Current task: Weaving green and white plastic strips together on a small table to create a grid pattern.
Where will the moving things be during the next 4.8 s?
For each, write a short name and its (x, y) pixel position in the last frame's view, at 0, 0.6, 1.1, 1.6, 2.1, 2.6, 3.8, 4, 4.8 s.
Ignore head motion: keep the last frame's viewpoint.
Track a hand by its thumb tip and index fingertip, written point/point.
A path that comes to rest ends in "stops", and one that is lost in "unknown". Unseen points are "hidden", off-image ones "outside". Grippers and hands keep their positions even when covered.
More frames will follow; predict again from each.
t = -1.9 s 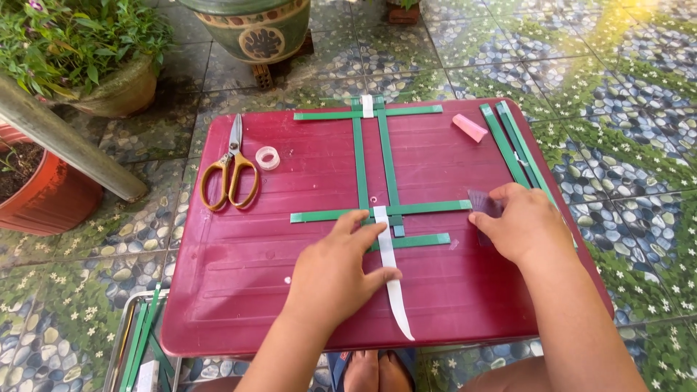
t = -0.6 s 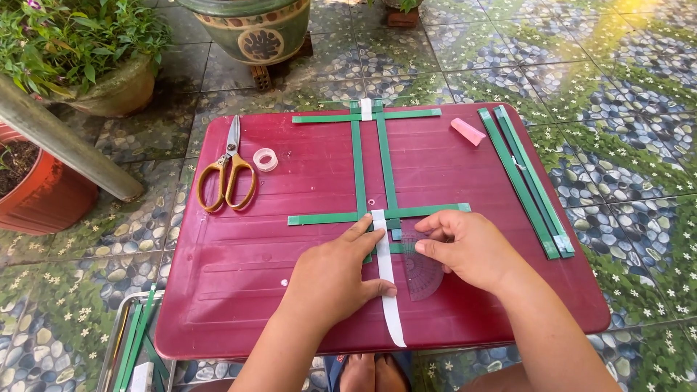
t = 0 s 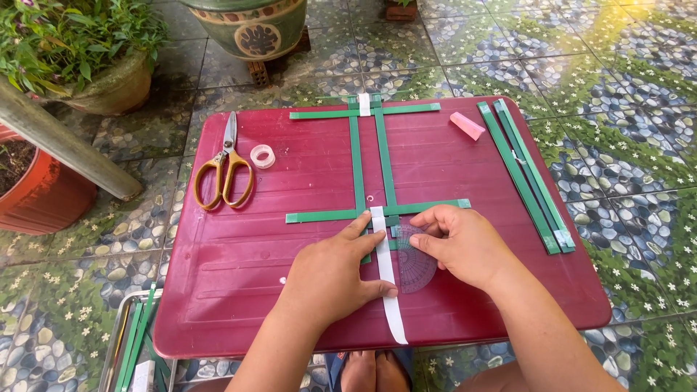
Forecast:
clear plastic protractor: (415, 259) (412, 253) (408, 249) (404, 246) stops
left hand: (396, 291)/(383, 231) (393, 288)/(381, 230) (382, 289)/(382, 232) stops
right hand: (413, 238)/(410, 227) (411, 240)/(406, 219) (413, 237)/(409, 217) (408, 233)/(406, 215) (406, 229)/(403, 212) stops

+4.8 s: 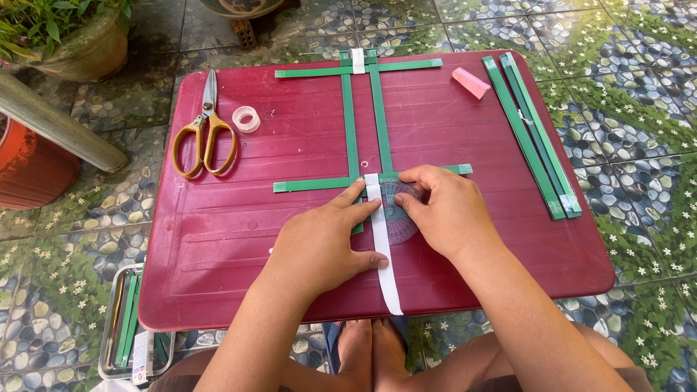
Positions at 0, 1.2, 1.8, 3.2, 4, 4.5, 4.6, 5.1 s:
clear plastic protractor: (399, 215) (484, 202) (481, 194) stops
short green plastic strip: (357, 229) (357, 229) (357, 231) (403, 242) (393, 243) (394, 243) (383, 244) (382, 243)
left hand: (378, 264)/(379, 202) (387, 264)/(380, 201) (374, 253)/(384, 217) (389, 265)/(382, 202) (389, 265)/(382, 202) (376, 235)/(380, 199) (358, 231)/(364, 209) (350, 246)/(350, 238)
right hand: (405, 197)/(400, 178) (481, 176)/(490, 164) (360, 234)/(371, 247) (427, 240)/(459, 262) (412, 238)/(415, 241) (413, 233)/(412, 236) (415, 238)/(409, 234) (415, 240)/(411, 238)

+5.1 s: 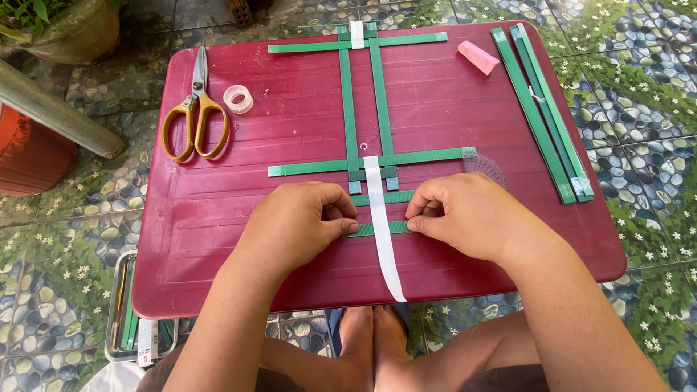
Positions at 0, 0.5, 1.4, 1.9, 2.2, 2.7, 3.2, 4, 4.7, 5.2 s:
left hand: (348, 230)/(349, 222) (351, 227)/(350, 220) (352, 225)/(351, 219) (386, 259)/(382, 205) (385, 259)/(384, 204) (383, 259)/(384, 202) (384, 263)/(383, 203) (386, 261)/(385, 203) (385, 260)/(386, 203) (353, 261)/(358, 200)
right hand: (416, 224)/(413, 222) (412, 227)/(413, 223) (397, 241)/(405, 231) (394, 241)/(408, 235) (420, 210)/(422, 203) (431, 208)/(421, 208) (434, 212)/(417, 211) (431, 214)/(411, 211) (412, 224)/(390, 224) (419, 232)/(398, 236)

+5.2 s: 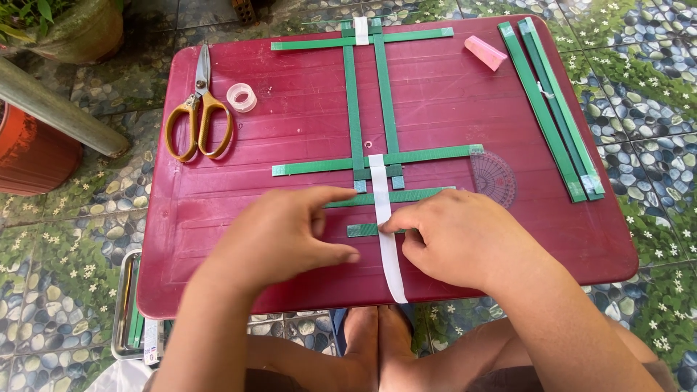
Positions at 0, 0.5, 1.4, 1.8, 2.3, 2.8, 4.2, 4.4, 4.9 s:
left hand: (346, 263)/(352, 201) (365, 252)/(374, 214) (370, 244)/(379, 221) (358, 218)/(369, 214) (344, 169)/(366, 143) (359, 219)/(370, 206) (352, 232)/(374, 206) (350, 235)/(370, 208) (350, 228)/(378, 201)
right hand: (413, 233)/(393, 236) (416, 235)/(391, 232) (413, 234)/(389, 230) (412, 234)/(386, 228) (414, 235)/(386, 229) (414, 233)/(389, 232) (414, 238)/(390, 232) (412, 240)/(391, 233) (385, 333)/(403, 272)

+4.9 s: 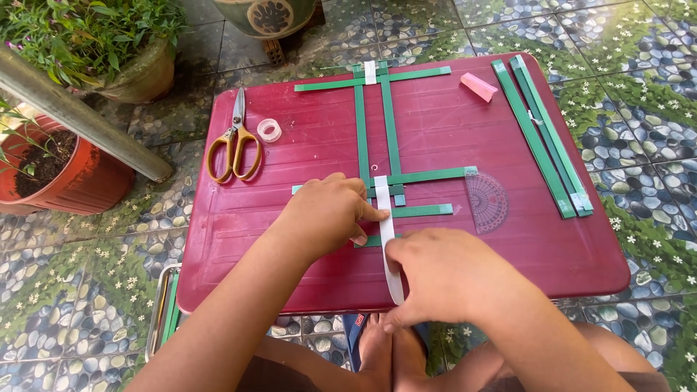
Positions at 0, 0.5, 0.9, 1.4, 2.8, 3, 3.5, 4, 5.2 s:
long white plastic strip: (388, 241) (393, 219) (393, 208) (390, 203) (387, 204) (387, 205) (390, 207) (391, 207) (399, 214)
short green plastic strip: (378, 241) (378, 241) (378, 241) (378, 241) (378, 241) (378, 241) (385, 239) (387, 238) (392, 237)
right hand: (387, 330)/(405, 277) (404, 189)/(408, 188) (400, 165)/(399, 163) (392, 162)/(391, 155) (394, 219)/(395, 191) (393, 231)/(394, 194) (394, 230)/(397, 195) (394, 230)/(396, 196) (430, 239)/(412, 229)

